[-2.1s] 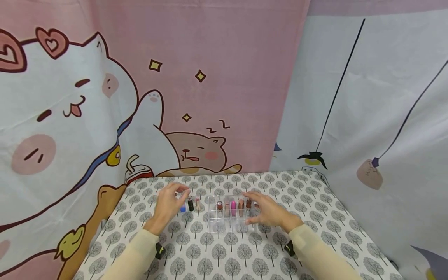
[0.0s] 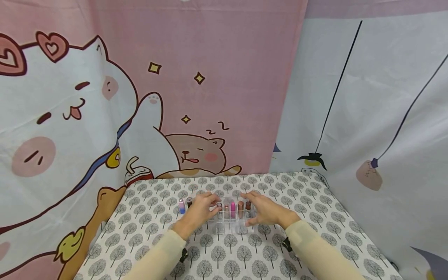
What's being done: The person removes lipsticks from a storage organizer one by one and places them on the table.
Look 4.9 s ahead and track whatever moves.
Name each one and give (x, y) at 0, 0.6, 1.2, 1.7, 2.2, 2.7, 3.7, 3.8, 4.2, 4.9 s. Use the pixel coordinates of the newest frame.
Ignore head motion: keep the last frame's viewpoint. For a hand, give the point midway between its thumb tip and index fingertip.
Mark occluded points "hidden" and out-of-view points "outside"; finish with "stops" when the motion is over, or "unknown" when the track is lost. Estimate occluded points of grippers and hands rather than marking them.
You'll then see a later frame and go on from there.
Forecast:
dark red lipstick with silver cap: (220, 208) (220, 208) (220, 208) (220, 209) (220, 207) (219, 206) (217, 203) (217, 203) (216, 201) (213, 200)
left hand: (225, 206) (226, 208) (227, 209) (226, 207) (225, 204) (225, 203) (222, 200) (221, 200) (220, 200) (217, 197)

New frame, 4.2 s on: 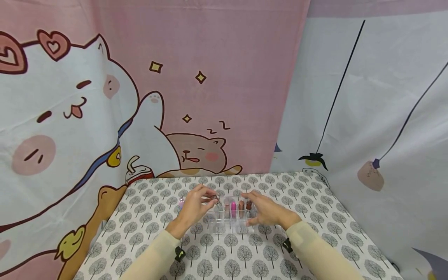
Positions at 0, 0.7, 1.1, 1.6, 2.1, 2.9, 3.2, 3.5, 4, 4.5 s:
dark red lipstick with silver cap: (216, 201) (214, 199) (210, 199) (205, 196) (198, 192) (189, 190) (184, 188) (181, 188) (177, 189) (175, 191)
left hand: (221, 199) (218, 197) (214, 195) (209, 191) (202, 187) (191, 185) (188, 184) (184, 183) (180, 184) (177, 187)

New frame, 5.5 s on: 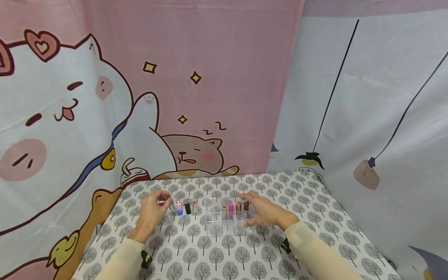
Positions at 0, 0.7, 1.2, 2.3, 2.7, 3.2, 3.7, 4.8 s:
left hand: (174, 198) (174, 203) (175, 204) (177, 200) (180, 198) (186, 199) (197, 201) (217, 207)

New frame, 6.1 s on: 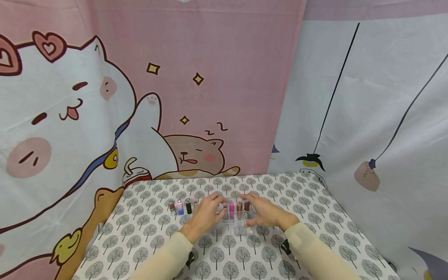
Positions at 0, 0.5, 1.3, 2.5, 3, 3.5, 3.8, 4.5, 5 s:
slim nude pink lipstick: (225, 211) (225, 211) (226, 211) (226, 209) (226, 208) (226, 207) (225, 206) (221, 202) (213, 198)
left hand: (232, 206) (233, 206) (233, 209) (232, 207) (232, 205) (231, 203) (229, 201) (225, 196) (215, 192)

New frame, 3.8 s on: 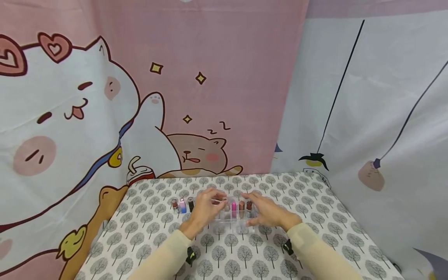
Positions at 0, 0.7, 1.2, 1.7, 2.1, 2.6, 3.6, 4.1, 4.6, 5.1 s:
slim nude pink lipstick: (227, 205) (223, 201) (215, 196) (207, 196) (198, 197) (196, 202) (197, 215) stops
left hand: (231, 200) (227, 195) (217, 190) (209, 189) (203, 190) (200, 197) (203, 214) (203, 217) (204, 214) (205, 208)

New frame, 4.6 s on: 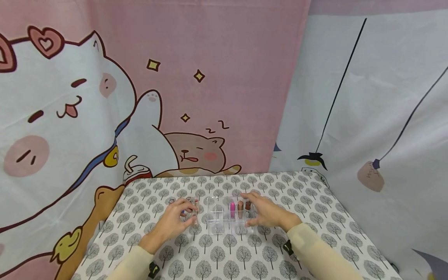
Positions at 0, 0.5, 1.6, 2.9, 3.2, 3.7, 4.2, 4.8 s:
left hand: (202, 215) (204, 209) (226, 205) (238, 205) stops

